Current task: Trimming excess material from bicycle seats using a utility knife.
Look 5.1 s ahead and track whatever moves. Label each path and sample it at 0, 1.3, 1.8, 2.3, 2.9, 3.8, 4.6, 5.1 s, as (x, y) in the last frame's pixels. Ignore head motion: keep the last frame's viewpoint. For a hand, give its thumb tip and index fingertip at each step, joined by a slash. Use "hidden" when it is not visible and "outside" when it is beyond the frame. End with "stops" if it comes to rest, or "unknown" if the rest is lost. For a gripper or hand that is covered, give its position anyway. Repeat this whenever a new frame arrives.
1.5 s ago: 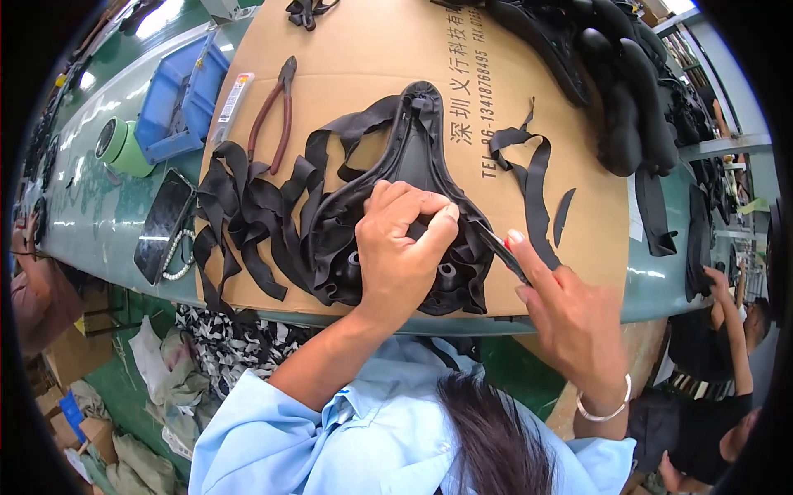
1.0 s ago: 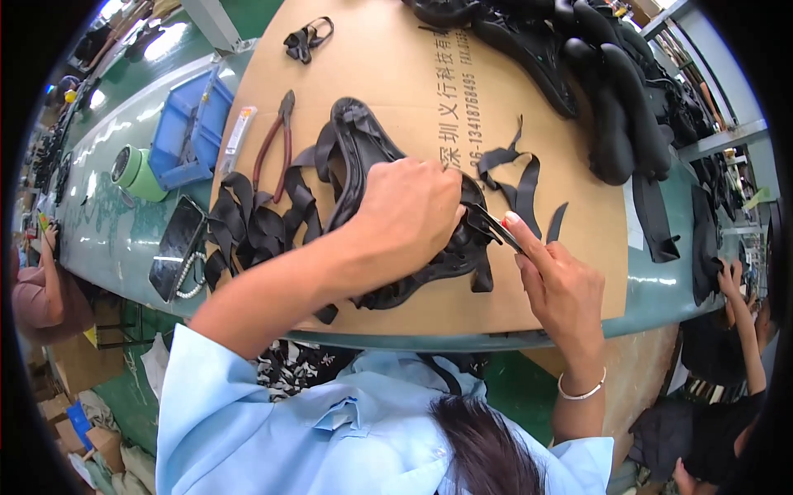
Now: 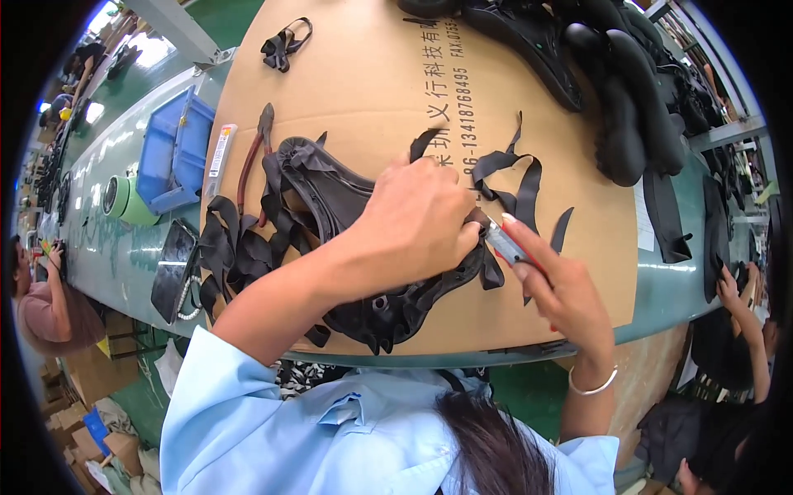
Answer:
red utility knife: (508, 247) (483, 315) (499, 293) (541, 327) (582, 263) (557, 282) (494, 251) (507, 335)
black bicycle seat: (378, 241) (377, 219) (412, 339) (416, 334) outside outside hidden hidden
black bicycle seat: (431, 5) (431, 5) (431, 5) (431, 5) (431, 5) (423, 210) (425, 235) (424, 252)
long black trim strip: (279, 223) (394, 129) (391, 156) (352, 166) (397, 334) stops
long black trim strip: hidden hidden hidden hidden hidden (458, 180) (460, 243) (454, 262)
left hand: (463, 214)/(444, 211) (388, 124)/(386, 137) (396, 167)/(399, 215) (336, 182)/(314, 164) (292, 1)/(299, 17) (364, 217)/(364, 197) (459, 240)/(444, 243) (449, 238)/(446, 230)
right hand: (518, 277)/(510, 225) (488, 338)/(506, 288) (528, 316)/(499, 275) (496, 353)/(553, 304) (569, 264)/(591, 240) (545, 287)/(560, 262) (504, 283)/(505, 228) (517, 368)/(520, 319)

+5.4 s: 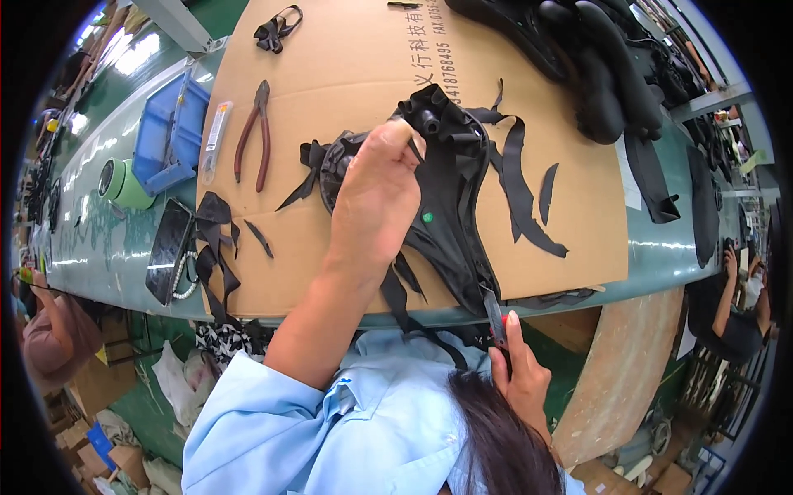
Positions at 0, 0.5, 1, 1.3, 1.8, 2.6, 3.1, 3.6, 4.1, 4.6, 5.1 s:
red utility knife: (498, 324) (549, 300) (497, 280) (544, 299) (529, 240) (535, 303) (492, 303) (504, 250) (508, 175) (496, 218) (516, 264)
black bicycle seat: (428, 198) (427, 195) (424, 188) (429, 188) (422, 205) (431, 201) (456, 198) (443, 196) (387, 227) (391, 230) (392, 218)
long black trim strip: (419, 158) (421, 233) (429, 242) (439, 240) (472, 230) (485, 261) (509, 217) (472, 134) (417, 199) (431, 229) (421, 224)
left hand: (377, 123)/(388, 134) (414, 239)/(420, 219) (422, 224)/(418, 219) (428, 230)/(422, 223) (471, 213)/(451, 211) (469, 258)/(465, 242) (501, 210)/(492, 205) (461, 120)/(451, 105) (436, 197)/(408, 177) (437, 226)/(420, 237) (394, 196)/(387, 221)
right hand: (489, 350)/(511, 311) (536, 320)/(569, 285) (496, 300)/(473, 261) (555, 320)/(519, 280) (529, 262)/(537, 215) (534, 325)/(557, 275) (496, 295)/(504, 255) (495, 257)/(497, 237) (501, 201)/(504, 179) (527, 250)/(487, 199) (523, 288)/(513, 242)

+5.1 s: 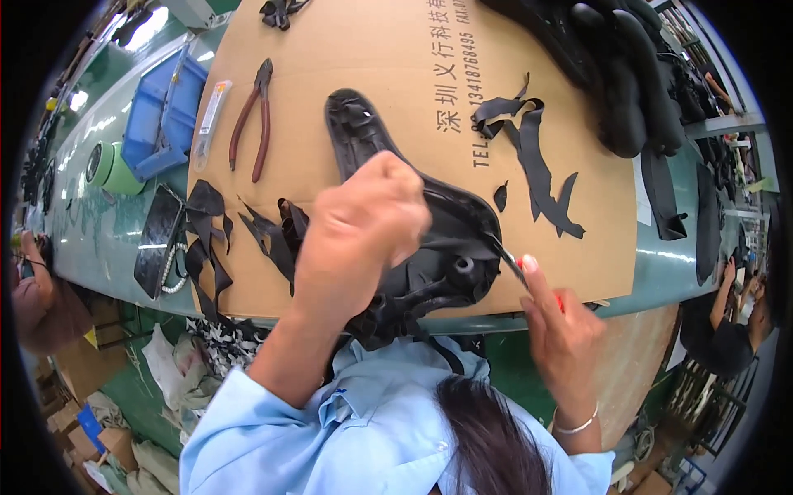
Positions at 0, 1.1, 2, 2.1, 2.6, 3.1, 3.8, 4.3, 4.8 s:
red utility knife: (530, 280) (500, 264) (477, 300) (481, 281) (503, 266) (511, 329) (655, 195) (571, 272) (572, 269)
black bicycle seat: (409, 229) (377, 219) (376, 186) (367, 172) (393, 311) (431, 299) (423, 123) outside outside
long black trim strip: (444, 241) (457, 193) (438, 131) (428, 123) (424, 173) (376, 157) (365, 132) (361, 123) (361, 123)
left hand: (415, 207)/(404, 233) (482, 209)/(455, 191) (447, 108)/(432, 107) (420, 82)/(407, 88) (428, 136)/(407, 206) outside/(333, 43) (368, 66)/(374, 76) outside outside
right hand: (533, 304)/(531, 259) (494, 281)/(505, 230) (471, 319)/(493, 266) (482, 301)/(498, 247) (521, 294)/(499, 239) (498, 357)/(531, 312) (620, 190)/(643, 165) (550, 277)/(565, 261) (542, 288)/(559, 268)

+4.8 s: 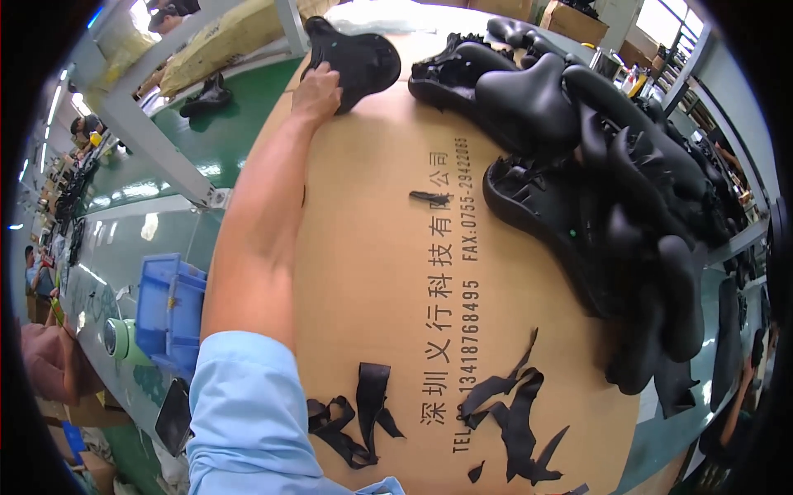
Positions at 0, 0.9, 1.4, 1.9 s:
red utility knife: (550, 489) (554, 482) (543, 479) (483, 460)
black bicycle seat: (353, 64) (372, 94) outside outside
left hand: (336, 91)/(331, 88) (336, 101)/(331, 105) (443, 428)/(455, 414) (447, 476)/(434, 471)
right hand: outside/(540, 486) outside/(537, 479) (523, 493)/(541, 468) (459, 487)/(483, 461)

